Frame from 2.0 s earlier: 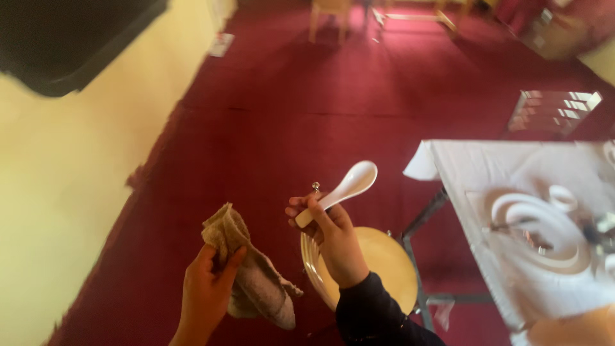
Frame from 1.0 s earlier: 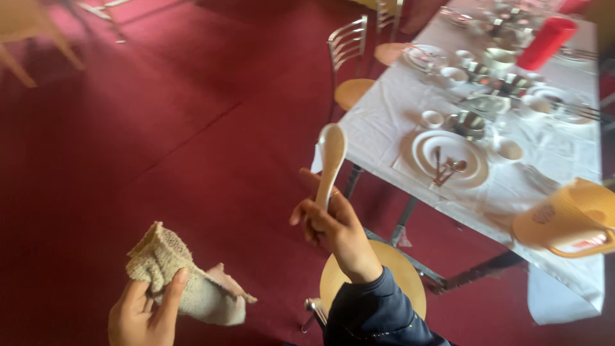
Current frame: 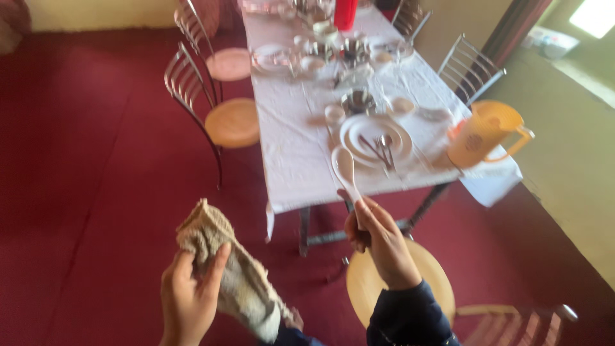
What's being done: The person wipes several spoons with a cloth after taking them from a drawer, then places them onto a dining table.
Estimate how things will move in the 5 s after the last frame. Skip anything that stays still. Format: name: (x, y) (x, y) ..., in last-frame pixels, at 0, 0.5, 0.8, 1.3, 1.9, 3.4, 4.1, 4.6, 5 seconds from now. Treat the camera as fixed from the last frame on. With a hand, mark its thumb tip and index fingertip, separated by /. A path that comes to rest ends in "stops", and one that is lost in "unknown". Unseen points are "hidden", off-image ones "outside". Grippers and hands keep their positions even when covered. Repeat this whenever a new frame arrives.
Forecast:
beige wiping cloth: (234, 269) (220, 151) (242, 117) (265, 118) (270, 118) (285, 144) (283, 127) (254, 156) (256, 180)
white soup spoon: (348, 180) (319, 125) (320, 120) (319, 125) (323, 130) (322, 116) stops
stack of white soup spoons: (432, 113) (432, 113) (432, 113) (432, 113) (432, 113) (423, 124) (345, 67) (277, 143) (275, 131)
left hand: (223, 246)/(220, 254) (219, 137)/(218, 138) (245, 97)/(244, 100) (268, 99)/(269, 103) (273, 101)/(273, 105) (295, 141)/(290, 138) (291, 105)/(281, 96) (276, 156)/(280, 155) (278, 166)/(277, 153)
right hand: (362, 203)/(340, 198) (315, 134)/(308, 136) (321, 125)/(314, 125) (319, 127)/(313, 129) (328, 132)/(320, 138) (426, 129)/(427, 126) (339, 94)/(346, 73) (279, 162)/(288, 153) (271, 144)/(278, 153)

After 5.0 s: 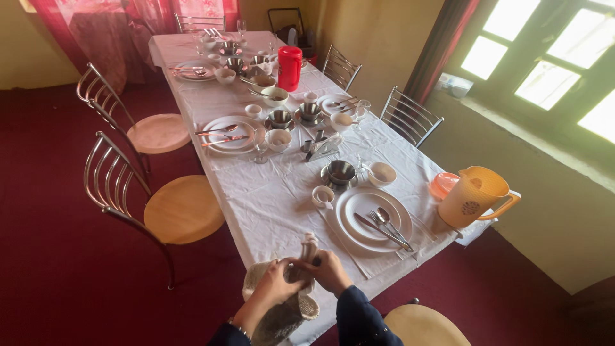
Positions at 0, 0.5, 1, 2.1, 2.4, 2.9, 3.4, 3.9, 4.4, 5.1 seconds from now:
beige wiping cloth: (281, 309) (286, 306) (293, 300) (293, 303) (288, 296) (285, 291) (264, 300) (235, 278) (217, 279) (228, 265)
stack of white soup spoons: (308, 252) (305, 244) (312, 231) (315, 231) (295, 235) (307, 241) (302, 241) stops
white soup spoon: hidden hidden hidden hidden (316, 260) (326, 246) (316, 225) (264, 219) (218, 222) (213, 222)
left hand: (305, 282)/(294, 262) (302, 264)/(304, 266) (305, 248)/(305, 259) (303, 250)/(291, 260) (285, 246)/(277, 258) (297, 256)/(281, 256) (257, 259)/(252, 256) (212, 242)/(208, 238) (218, 242)/(216, 241) (251, 270)/(247, 262)
right hand: (297, 262)/(304, 268) (307, 260)/(307, 261) (313, 253)/(312, 255) (316, 258)/(315, 259) (321, 266)/(325, 266) (332, 251)/(334, 251) (318, 231)/(310, 232) (265, 244)/(263, 232) (239, 252)/(232, 235) (224, 235)/(223, 246)

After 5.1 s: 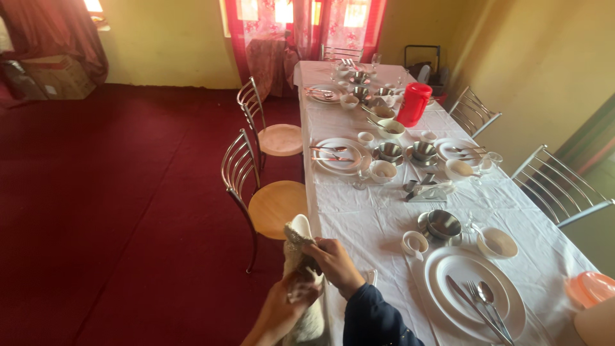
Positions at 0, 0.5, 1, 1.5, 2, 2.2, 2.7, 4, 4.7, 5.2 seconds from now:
beige wiping cloth: (300, 274) (297, 278) (291, 278) (315, 276) (306, 238) (300, 248) (307, 272) (317, 289) (312, 285) (327, 300)
white soup spoon: (301, 230) (315, 226) (313, 271) (284, 237) (291, 245) (288, 247) hidden (303, 242) (299, 254) (318, 254)
left hand: (318, 289)/(317, 280) (310, 264)/(308, 247) (296, 292)/(303, 293) (277, 257)/(277, 258) (296, 256)/(291, 252) (292, 256)/(290, 255) (292, 255)/(290, 259) (292, 258)/(303, 272) (290, 266)/(283, 275) (309, 270)/(301, 280)
right hand: (305, 245)/(301, 255) (305, 236)/(298, 248) (327, 223)/(330, 218) (328, 222)/(318, 224) (300, 255)/(300, 230) (299, 264)/(293, 242) (307, 261)/(295, 241) (323, 252)/(323, 229) (320, 255)/(317, 235) (333, 246)/(332, 235)

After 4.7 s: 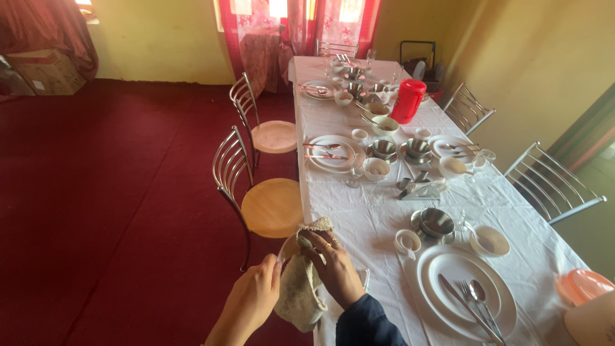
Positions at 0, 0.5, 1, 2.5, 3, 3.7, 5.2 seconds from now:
beige wiping cloth: (301, 284) (316, 298) (309, 298) (225, 264) (267, 194) (269, 167) (316, 153)
white soup spoon: (287, 252) (306, 252) (301, 244) (249, 205) (268, 165) (289, 137) (344, 124)
left hand: (279, 264)/(272, 274) (297, 268)/(290, 279) (301, 269)/(296, 272) (233, 232)/(227, 209) (258, 172)/(262, 167) (277, 150)/(281, 142) (330, 133)/(339, 122)
right hand: (308, 253)/(306, 233) (322, 244)/(320, 233) (313, 239)/(300, 242) (240, 211)/(238, 206) (279, 168)/(280, 161) (278, 153)/(274, 136) (333, 145)/(335, 141)

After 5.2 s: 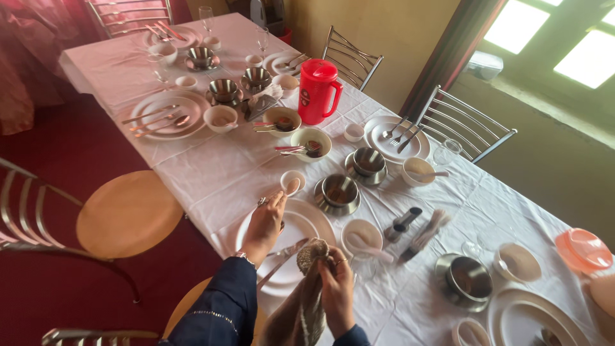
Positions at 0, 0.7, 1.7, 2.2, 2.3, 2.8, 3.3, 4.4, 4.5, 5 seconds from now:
beige wiping cloth: (305, 293) (303, 281) (301, 305) outside outside outside outside outside outside outside
left hand: (277, 217)/(283, 193) (278, 204)/(284, 192) (301, 224)/(304, 216) outside outside outside outside outside outside outside
right hand: (320, 260)/(318, 249) (312, 249)/(310, 241) (319, 280)/(313, 264) outside outside outside outside outside outside outside

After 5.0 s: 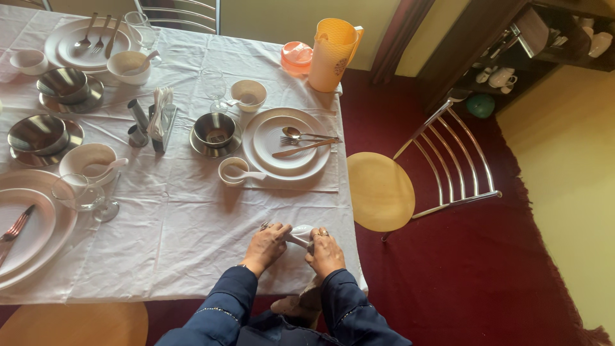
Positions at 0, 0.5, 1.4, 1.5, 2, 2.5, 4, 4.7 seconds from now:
beige wiping cloth: (300, 302) (303, 303) (300, 302) (299, 300) (303, 303) (309, 315) outside hidden
stack of white soup spoons: (300, 236) (302, 235) (298, 230) (298, 228) (279, 226) (287, 225) (287, 225) hidden
white soup spoon: hidden hidden (300, 240) (300, 239) (303, 235) (307, 265) hidden hidden
left hand: (284, 239)/(288, 231) (290, 242)/(293, 237) (275, 238)/(288, 228) (274, 237)/(289, 226) (271, 242)/(280, 234) (307, 260)/(295, 272) unknown
right hand: (308, 255)/(313, 238) (313, 241)/(314, 234) (309, 246)/(310, 240) (309, 246)/(311, 240) (307, 244)/(312, 237) (305, 269)/(307, 261) outside unknown

